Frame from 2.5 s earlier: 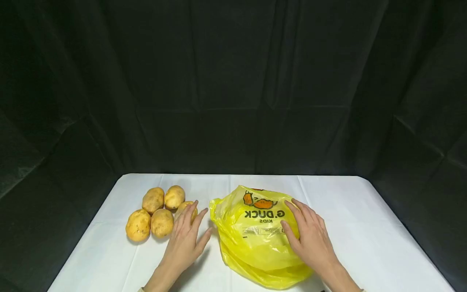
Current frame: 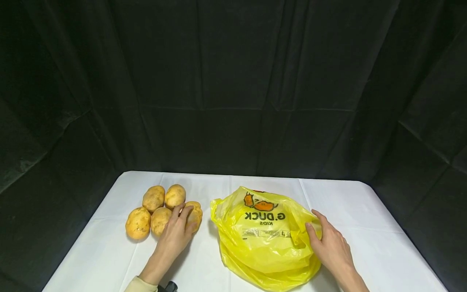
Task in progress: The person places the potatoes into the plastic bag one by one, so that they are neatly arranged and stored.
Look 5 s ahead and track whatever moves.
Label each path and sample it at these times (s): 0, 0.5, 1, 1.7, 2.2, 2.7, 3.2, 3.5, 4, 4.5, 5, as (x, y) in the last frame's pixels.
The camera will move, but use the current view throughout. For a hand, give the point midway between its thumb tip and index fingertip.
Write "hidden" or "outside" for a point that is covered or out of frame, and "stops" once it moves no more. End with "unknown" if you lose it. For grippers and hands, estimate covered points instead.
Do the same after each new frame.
yellow-brown potato: (191, 217) (192, 218) (194, 218) (195, 214) (201, 211) (205, 212) (212, 216) (214, 217) (219, 219) (224, 220) (230, 221)
left hand: (204, 211) (203, 207) (205, 208) (204, 204) (209, 202) (213, 203) (219, 207) (222, 207) (227, 208) (232, 209) (237, 209)

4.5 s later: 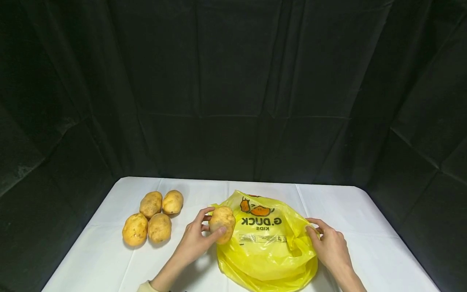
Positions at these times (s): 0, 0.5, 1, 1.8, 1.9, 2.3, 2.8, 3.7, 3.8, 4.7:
yellow-brown potato: (222, 225) (227, 225) (234, 227) (245, 228) (246, 228) (248, 229) (250, 229) (258, 232) (258, 231) (261, 227)
left hand: (230, 214) (234, 214) (240, 215) (251, 215) (252, 215) (254, 216) (255, 216) (264, 218) (264, 218) (268, 214)

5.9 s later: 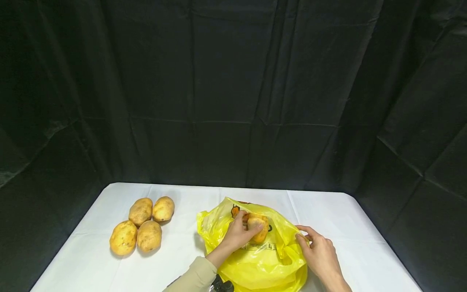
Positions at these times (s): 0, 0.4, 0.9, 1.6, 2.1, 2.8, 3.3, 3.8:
left hand: (263, 216) (264, 216) (263, 215) (262, 215) (260, 219) (253, 220) (248, 222) (242, 221)

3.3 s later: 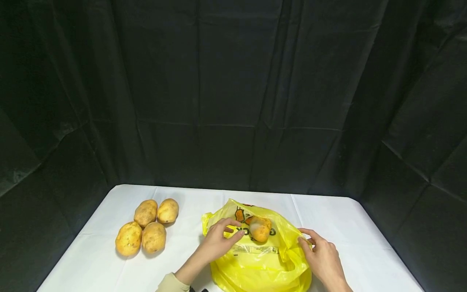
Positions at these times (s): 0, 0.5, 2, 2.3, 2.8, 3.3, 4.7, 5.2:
left hand: (251, 225) (245, 224) (211, 210) (208, 214) (200, 220) (190, 221) (166, 225) (172, 226)

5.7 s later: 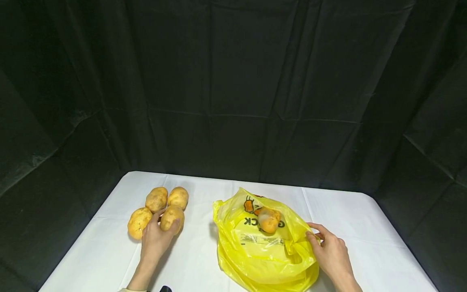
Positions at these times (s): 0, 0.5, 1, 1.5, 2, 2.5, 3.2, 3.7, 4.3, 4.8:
yellow-brown potato: (172, 221) (185, 219) (200, 216) (207, 213) (213, 211) (226, 211) (239, 215) (244, 217) (245, 214) (246, 213)
left hand: (184, 212) (194, 210) (208, 207) (214, 204) (220, 202) (232, 202) (245, 205) (250, 207) stops

